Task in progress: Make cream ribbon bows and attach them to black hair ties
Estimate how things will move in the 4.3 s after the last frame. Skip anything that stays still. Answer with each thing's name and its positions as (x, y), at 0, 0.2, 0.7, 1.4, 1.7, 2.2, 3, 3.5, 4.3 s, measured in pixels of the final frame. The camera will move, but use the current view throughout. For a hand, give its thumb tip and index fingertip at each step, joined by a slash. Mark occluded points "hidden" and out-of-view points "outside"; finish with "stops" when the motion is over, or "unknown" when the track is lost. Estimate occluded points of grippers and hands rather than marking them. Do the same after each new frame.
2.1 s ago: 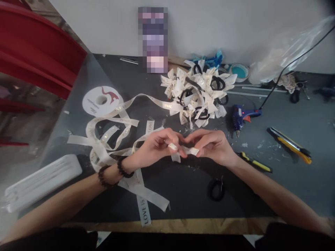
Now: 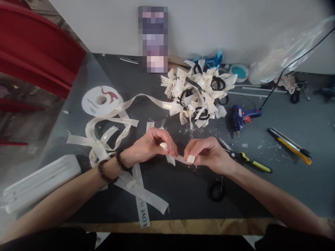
short cream ribbon piece (bow): (180, 158) (181, 154) (181, 148) (183, 147) (183, 150) (183, 153) (182, 154) (181, 154) (179, 148)
left hand: (173, 154)/(168, 153) (179, 154)/(178, 152) (180, 146)/(179, 142) (177, 142)/(176, 139) (178, 146)/(178, 142) (176, 149)/(172, 145) (183, 162)/(185, 145) (183, 163)/(180, 150) (183, 151)/(176, 149)
right hand: (192, 162)/(191, 159) (187, 152)/(186, 149) (184, 146)/(185, 144) (189, 142)/(195, 137) (186, 147)/(194, 136) (194, 150)/(198, 144) (182, 152)/(188, 144) (179, 154)/(188, 140) (180, 151)/(182, 148)

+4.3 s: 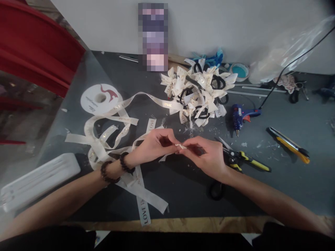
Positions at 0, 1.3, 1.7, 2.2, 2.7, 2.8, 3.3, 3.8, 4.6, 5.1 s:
short cream ribbon piece (bow): (178, 147) (182, 147) (183, 146) (180, 143) (181, 146) (181, 146) (181, 145) (181, 139) (182, 139) (179, 141)
left hand: (183, 149)/(175, 147) (176, 156)/(183, 160) (180, 155)/(181, 155) (180, 143)/(169, 144) (183, 146)/(170, 144) (183, 146)/(171, 143) (183, 146)/(172, 144) (179, 138)/(169, 140) (175, 134)/(175, 136) (178, 139)/(179, 131)
right hand: (180, 149)/(182, 147) (182, 144)/(185, 142) (184, 143)/(187, 131) (185, 143)/(186, 131) (188, 144)/(187, 139) (189, 142)/(187, 141) (187, 145)/(183, 149) (191, 141)/(190, 144) (188, 138)/(189, 139) (184, 141)/(186, 141)

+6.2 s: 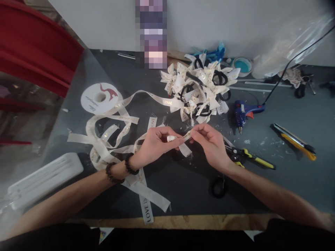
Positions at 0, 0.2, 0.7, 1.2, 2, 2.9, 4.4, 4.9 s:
short cream ribbon piece (bow): (182, 140) (181, 137) (184, 135) (182, 138) (182, 141) (181, 137) (185, 143) (185, 134)
left hand: (184, 141)/(181, 140) (179, 133)/(183, 134) (182, 136)/(185, 131) (183, 138)/(181, 132) (181, 139)/(176, 119) (183, 137)/(182, 130) (186, 146)/(181, 149) (183, 139)/(178, 133)
right hand: (191, 132)/(192, 135) (192, 132)/(195, 134) (184, 141)/(189, 129) (183, 139)/(183, 136) (184, 140)/(183, 142) (187, 137)/(189, 134) (190, 133)/(190, 138) (194, 131)/(192, 126)

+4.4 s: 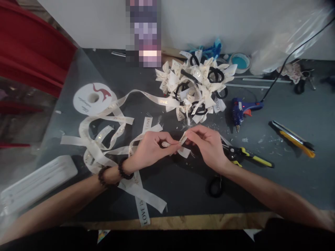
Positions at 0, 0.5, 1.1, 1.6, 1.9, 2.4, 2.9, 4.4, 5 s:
short cream ribbon piece (bow): (181, 144) (181, 135) (179, 140) (181, 140) (182, 139) (181, 134) (177, 142) (181, 154) (179, 137)
left hand: (182, 147)/(177, 149) (178, 139)/(173, 133) (178, 143)/(169, 137) (177, 146)/(169, 147) (175, 146)/(170, 149) (174, 140)/(172, 136) (181, 145)/(180, 138) (187, 157)/(184, 157) (181, 140)/(179, 141)
right hand: (186, 133)/(185, 138) (189, 131)/(188, 126) (179, 139)/(179, 139) (180, 141)/(180, 137) (180, 141)/(181, 135) (184, 135)/(184, 130) (180, 142)/(183, 140) (180, 144)/(180, 146) (185, 135)/(183, 129)

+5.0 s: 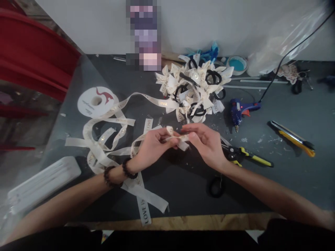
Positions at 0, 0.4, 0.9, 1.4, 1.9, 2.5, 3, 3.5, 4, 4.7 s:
short cream ribbon piece (bow): (178, 137) (177, 136) (179, 141) (181, 145) (177, 136) (180, 138) (180, 139) (178, 144) (177, 140) (176, 139)
left hand: (181, 140)/(179, 141) (175, 135)/(177, 135) (183, 144)/(179, 149) (185, 149)/(180, 153) (174, 133)/(176, 132) (179, 140)/(179, 135) (178, 141)/(178, 141) (182, 147)/(175, 145) (177, 140)/(171, 139) (176, 140)/(171, 135)
right hand: (184, 135)/(183, 130) (183, 134)/(184, 129) (185, 133)/(183, 130) (185, 134)/(186, 133) (183, 135)/(184, 122) (184, 137)/(183, 130) (185, 137)/(180, 132) (185, 139)/(178, 140) (184, 138)/(182, 140) (187, 138)/(179, 133)

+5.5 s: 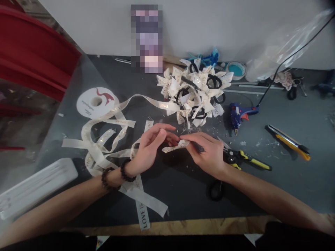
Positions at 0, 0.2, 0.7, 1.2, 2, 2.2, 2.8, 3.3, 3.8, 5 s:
short cream ribbon piece (bow): (179, 146) (179, 146) (179, 156) (177, 150) (178, 152) (178, 150) (176, 145) (180, 142) (182, 138) (180, 143)
left hand: (169, 132)/(175, 130) (179, 142)/(178, 138) (184, 155)/(179, 150) (181, 144)/(181, 146) (180, 148)/(180, 139) (178, 145)/(178, 134) (176, 141)/(178, 133) (177, 139)/(174, 135) (176, 139)/(178, 132) (175, 138)/(174, 123)
right hand: (191, 141)/(181, 140) (188, 140)/(183, 140) (183, 145)/(182, 148) (185, 142)/(183, 144) (186, 143)/(183, 143) (185, 142)/(183, 140) (181, 144)/(179, 139) (184, 141)/(184, 130) (182, 142)/(186, 127) (181, 145)/(182, 133)

